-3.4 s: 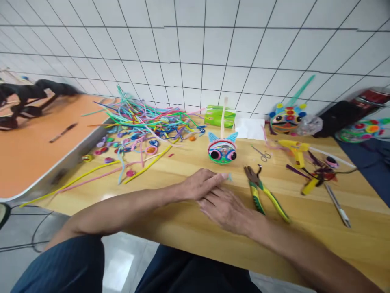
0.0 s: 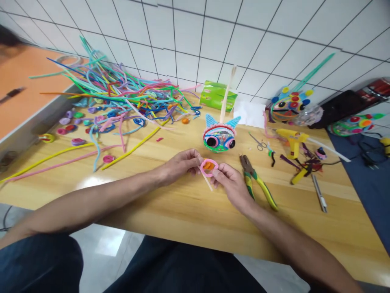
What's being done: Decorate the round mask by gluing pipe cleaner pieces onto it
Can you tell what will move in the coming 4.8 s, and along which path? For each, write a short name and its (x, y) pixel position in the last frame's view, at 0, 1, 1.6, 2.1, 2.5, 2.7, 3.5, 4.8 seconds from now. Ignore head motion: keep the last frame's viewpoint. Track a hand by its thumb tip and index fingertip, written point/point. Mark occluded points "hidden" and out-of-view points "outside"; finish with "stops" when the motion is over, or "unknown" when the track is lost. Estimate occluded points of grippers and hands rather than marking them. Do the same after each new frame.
short pink pipe cleaner: (209, 167) (212, 164) (207, 165) (200, 178) (199, 186) (197, 183) (210, 171) (249, 175)
orange pipe cleaner coil: (208, 166) (172, 133) stops
cream pipe cleaner with red tip: (205, 177) (164, 148) stops
left hand: (207, 160)/(199, 163) (212, 162)/(208, 165) (215, 169)/(212, 173) (214, 174)/(207, 178) (216, 173)/(204, 184) (213, 171)/(203, 183) (211, 183)/(212, 178) (244, 171)/(235, 177)
right hand: (212, 170)/(211, 176) (214, 174)/(213, 173) (219, 166)/(220, 176) (211, 177)/(216, 185) (209, 178)/(212, 186) (209, 179)/(213, 189) (216, 170)/(214, 172) unknown

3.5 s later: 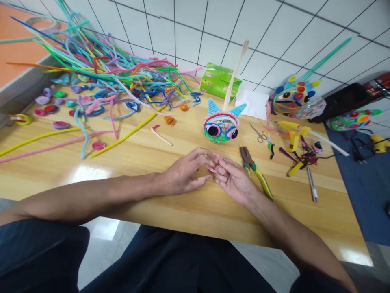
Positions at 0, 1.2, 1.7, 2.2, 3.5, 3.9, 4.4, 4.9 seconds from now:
short pink pipe cleaner: (216, 161) (239, 163) (238, 162) (233, 166) (226, 172) stops
yellow hot glue gun: (294, 132) hidden (331, 127) (274, 163) (256, 163) (255, 163) (255, 160) (255, 158)
left hand: (211, 174)/(212, 168) (245, 163)/(235, 168) (242, 161)/(239, 164) (231, 162)/(228, 165) (223, 160)/(218, 164) stops

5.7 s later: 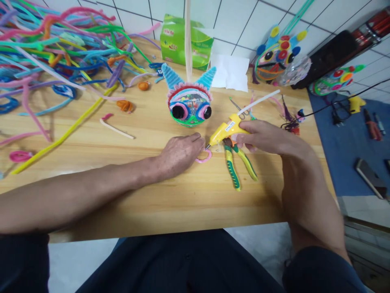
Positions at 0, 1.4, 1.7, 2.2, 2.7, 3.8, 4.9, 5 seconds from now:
right hand: (231, 137)/(239, 144) (226, 133)/(231, 141) (227, 133)/(230, 140) (226, 133)/(232, 141) (227, 133)/(233, 140) stops

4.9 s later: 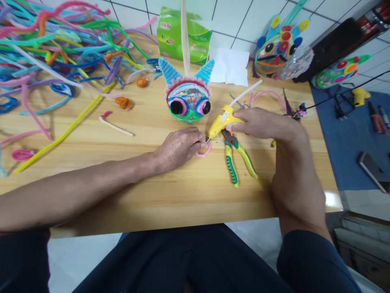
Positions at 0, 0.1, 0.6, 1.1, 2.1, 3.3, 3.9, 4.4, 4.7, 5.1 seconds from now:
short pink pipe cleaner: (205, 151) (205, 151) (204, 151) (210, 143) (204, 162) (202, 171) (202, 172) (204, 174) stops
yellow hot glue gun: (223, 121) (223, 121) (224, 121) (226, 121) (291, 88) (257, 104) stops
long pink pipe cleaner: (266, 91) (266, 91) (266, 91) (266, 91) (266, 91) (267, 79) (296, 36) outside hidden outside
left hand: (202, 143)/(201, 147) (202, 142)/(202, 148) (205, 143)/(204, 150) (214, 141)/(206, 145) (198, 148)/(190, 152) (197, 156)/(191, 161) (197, 157)/(193, 162) (200, 160)/(194, 162) stops
right hand: (227, 128)/(234, 134) (227, 128)/(234, 134) (228, 127)/(233, 131) (226, 127)/(233, 130) (281, 99)/(285, 97) (276, 50)/(271, 59) outside/(340, 10) unknown

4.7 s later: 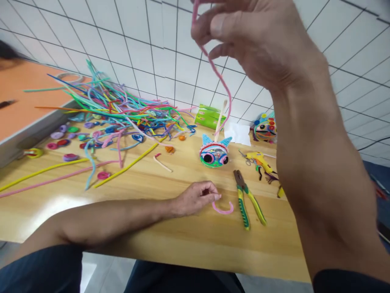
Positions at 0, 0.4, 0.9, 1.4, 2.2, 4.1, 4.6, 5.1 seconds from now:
short pink pipe cleaner: (223, 211) (224, 211) (224, 214) (223, 216) (223, 218) (167, 154) (150, 133) (155, 142)
yellow hot glue gun: (258, 160) (258, 160) (258, 160) (258, 160) (258, 160) (283, 147) (277, 154) (278, 156)
long pink pipe cleaner: (213, 67) (255, 94) (240, 152) (235, 177) (301, 101) hidden hidden hidden
long yellow pipe cleaner: (130, 166) (130, 166) (130, 166) (130, 166) (130, 166) hidden (127, 161) (137, 161)
left hand: (221, 197)/(214, 199) (222, 198)/(214, 199) (221, 200)/(215, 203) (221, 203)/(216, 205) (220, 204)/(216, 207) (167, 145)/(162, 147) (149, 131)/(149, 133) (158, 138)/(157, 140)
right hand: (215, 27)/(195, 18) (284, 103)/(278, 101) (250, 150)/(244, 141) (238, 170)/(239, 176) (277, 105)/(269, 114) (285, 156)/(289, 147) (276, 162)/(279, 157) (276, 167)/(281, 163)

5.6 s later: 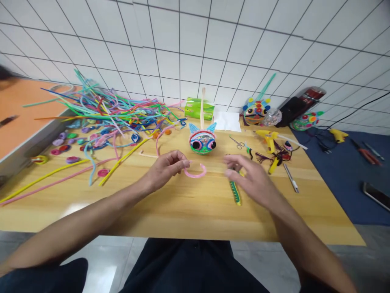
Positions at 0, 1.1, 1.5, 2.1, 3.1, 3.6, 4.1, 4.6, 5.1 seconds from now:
short pink pipe cleaner: (196, 174) (207, 171) (211, 171) (205, 171) (204, 172) (206, 175) (206, 173) (206, 170) (206, 176)
right hand: (223, 169)/(221, 160) (215, 165)/(215, 171) (218, 165)/(219, 171) (211, 174)/(212, 174) (205, 170)/(207, 174) (207, 171)/(209, 176) (207, 167)/(210, 172) (210, 165)/(208, 165) (209, 165)/(209, 171)

